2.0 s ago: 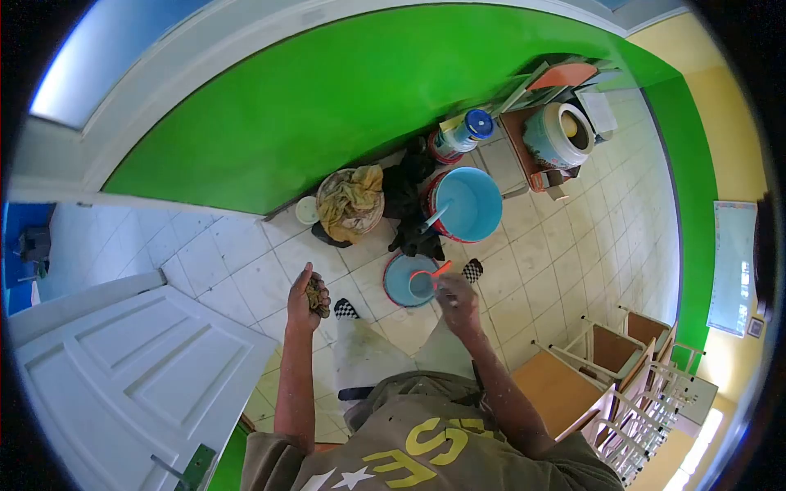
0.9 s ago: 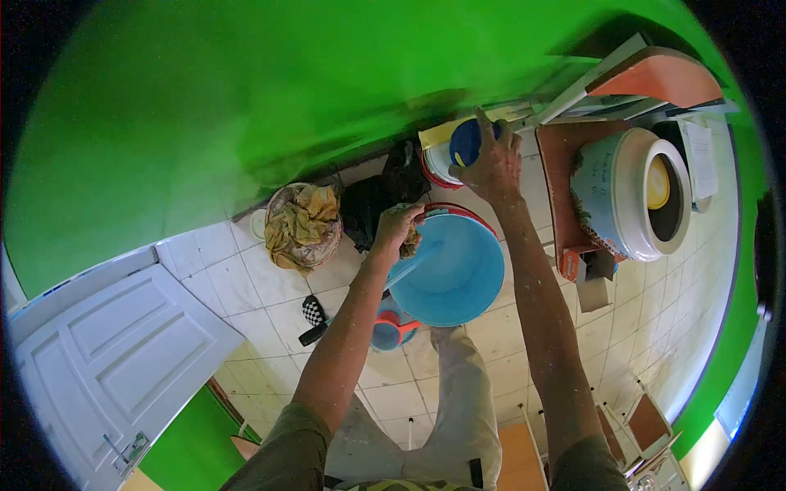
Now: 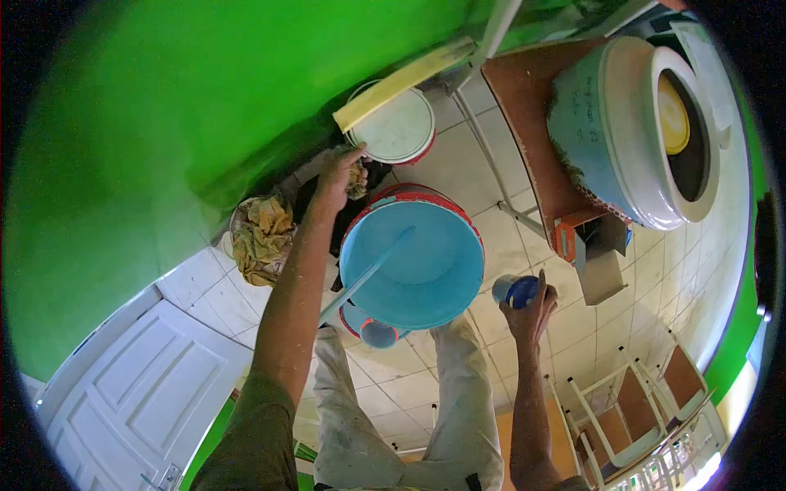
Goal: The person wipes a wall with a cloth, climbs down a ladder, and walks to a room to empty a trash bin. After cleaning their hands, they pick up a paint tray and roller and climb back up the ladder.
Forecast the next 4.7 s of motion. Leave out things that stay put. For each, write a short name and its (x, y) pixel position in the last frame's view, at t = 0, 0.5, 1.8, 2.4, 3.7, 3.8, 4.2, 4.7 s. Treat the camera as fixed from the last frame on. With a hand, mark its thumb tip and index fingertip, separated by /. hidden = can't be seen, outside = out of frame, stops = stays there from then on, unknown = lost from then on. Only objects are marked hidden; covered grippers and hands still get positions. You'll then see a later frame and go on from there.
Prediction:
small yellow-olive rag: (356, 180) (357, 180) (312, 424) (298, 439) (145, 429) (129, 420) (80, 383) (52, 333)
small paint can with blue lid: (517, 292) (502, 259) (363, 119) (323, 157) (323, 157) (323, 157) hidden hidden
left hand: (363, 145)/(364, 157) (367, 146)/(359, 147) (308, 396)/(319, 393) (282, 413)/(298, 409) (132, 415)/(136, 413) (117, 407)/(121, 405) (71, 371)/(75, 371) (45, 322)/(48, 320)
right hand: (509, 306)/(545, 271) (492, 269)/(525, 239) (347, 142)/(372, 71) (254, 326)/(249, 303) (124, 387)/(128, 386) (110, 381)/(114, 380) (66, 347)/(70, 347) (36, 299)/(41, 303)

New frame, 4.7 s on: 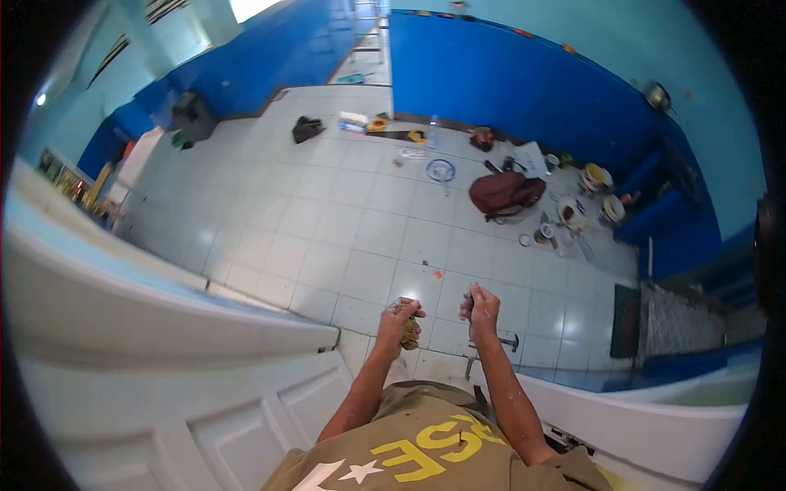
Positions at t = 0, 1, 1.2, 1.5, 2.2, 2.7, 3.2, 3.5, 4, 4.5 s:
small yellow-olive rag: (410, 333) (448, 176) (474, 171) (494, 162) (478, 114) (514, 119) (573, 155) (584, 158) stops
left hand: (415, 303)/(415, 307) (454, 154)/(457, 164) (483, 154)/(483, 162) (503, 145)/(502, 156) (485, 104)/(486, 111) (523, 113)/(524, 121) (576, 146)/(576, 153) (588, 151)/(588, 157) (585, 153)/(585, 158) (579, 150)/(580, 156)
right hand: (471, 284)/(465, 298) (446, 191)/(448, 162) (471, 184)/(475, 160) (493, 173)/(501, 150) (485, 123)/(490, 103) (515, 135)/(522, 120) (578, 160)/(582, 145) (585, 169)/(586, 157) (585, 170)/(584, 162) (584, 166)/(580, 158)

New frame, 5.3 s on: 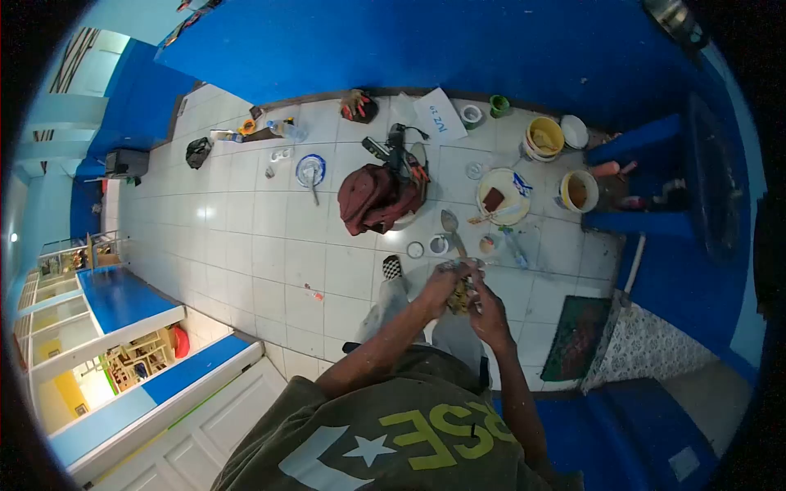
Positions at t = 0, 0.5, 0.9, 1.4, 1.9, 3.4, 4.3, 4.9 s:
small yellow-olive rag: (459, 297) (391, 310) (373, 307) (405, 310) (425, 303) (222, 337) (143, 280) (124, 289)
left hand: (469, 265)/(479, 269) (395, 275)/(402, 288) (373, 271)/(383, 284) (407, 276)/(418, 284) (423, 265)/(433, 279) (206, 322)/(214, 316) (135, 279)/(139, 273) (120, 291)/(122, 286)
right hand: (472, 304)/(475, 269) (410, 323)/(402, 288) (393, 321)/(379, 287) (428, 316)/(417, 285) (444, 309)/(431, 283) (234, 326)/(214, 317) (151, 271)/(143, 273) (130, 284)/(126, 287)

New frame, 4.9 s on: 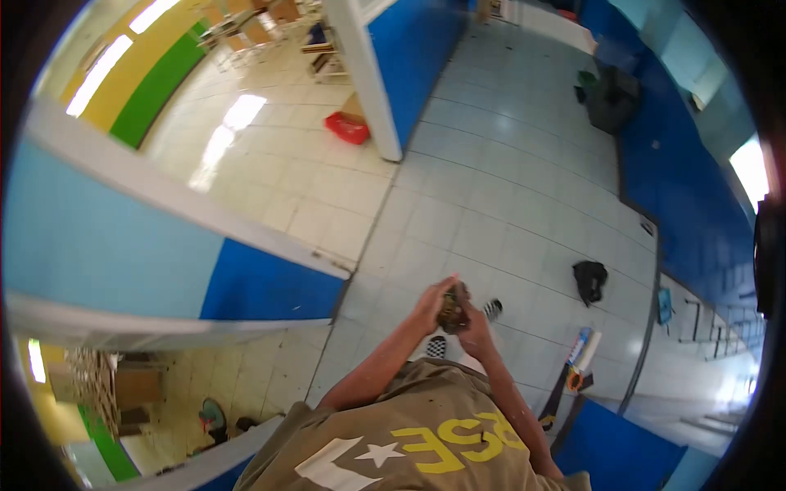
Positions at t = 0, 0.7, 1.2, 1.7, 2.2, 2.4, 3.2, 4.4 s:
small yellow-olive rag: (452, 309) (529, 166) (588, 138) (629, 140) (642, 125) (633, 112) (605, 56) (605, 55)
left hand: (455, 273)/(463, 290) (529, 145)/(536, 156) (592, 126)/(596, 135) (636, 136)/(637, 141) (646, 120)/(647, 124) (634, 105)/(635, 110) (604, 51)/(606, 56) (605, 55)/(607, 58)
right hand: (457, 325)/(457, 287) (539, 184)/(538, 147) (589, 149)/(594, 132) (629, 146)/(635, 140) (646, 134)/(645, 127) (638, 118)/(635, 111) (631, 66)/(629, 68) (641, 72)/(641, 74)

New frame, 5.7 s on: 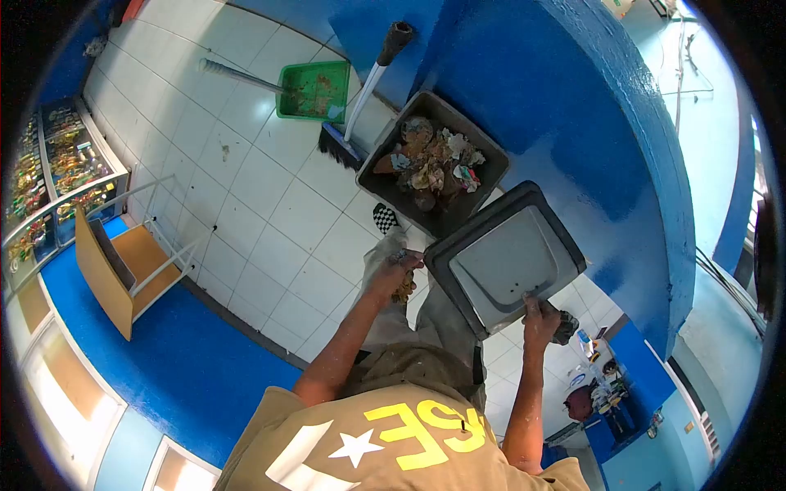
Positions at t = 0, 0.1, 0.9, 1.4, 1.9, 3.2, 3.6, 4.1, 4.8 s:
small yellow-olive rag: (404, 286) (404, 286) (363, 229) (361, 216) (372, 251) (624, 386) (651, 367) (688, 342) (722, 290)
gray trash bin lid: (506, 259) (505, 258) (444, 171) (437, 165) (452, 172) hidden hidden hidden hidden
left hand: (415, 255)/(420, 258) (418, 258)/(421, 259) (366, 196)/(370, 194) (364, 181)/(367, 189) (381, 219)/(382, 219) (630, 387)/(628, 380) (659, 369)/(655, 363) (691, 335)/(685, 337) (725, 282)/(720, 285)
right hand: (530, 296)/(531, 313) (527, 290)/(528, 306) (442, 181)/(461, 193) (436, 170)/(450, 183) (448, 216)/(457, 223) (616, 397)/(615, 395) (644, 379)/(644, 377) (691, 351)/(692, 349) (723, 296)/(724, 289)

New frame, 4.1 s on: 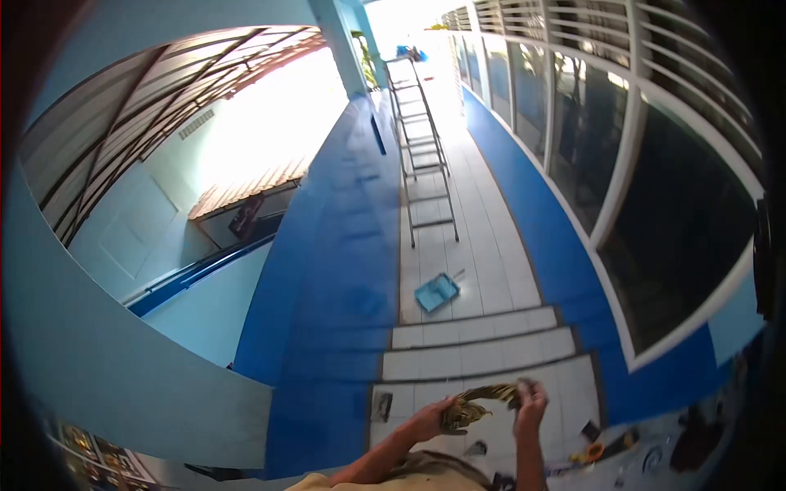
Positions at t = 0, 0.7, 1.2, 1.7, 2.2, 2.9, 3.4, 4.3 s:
small yellow-olive rag: (473, 403) (478, 264) (466, 263) (490, 238) (480, 238) (474, 221) (476, 189) (425, 131)
left hand: (453, 397)/(467, 403) (463, 258)/(473, 266) (459, 254)/(468, 257) (483, 233)/(492, 237) (475, 235)/(482, 237) (458, 228)/(458, 232) (457, 205)/(457, 208) (437, 153)/(437, 154)
right hand: (520, 387)/(517, 384) (482, 261)/(482, 253) (468, 253)/(465, 251) (491, 240)/(489, 225) (484, 236)/(479, 231) (481, 214)/(479, 215) (485, 180)/(483, 179) (427, 136)/(423, 131)

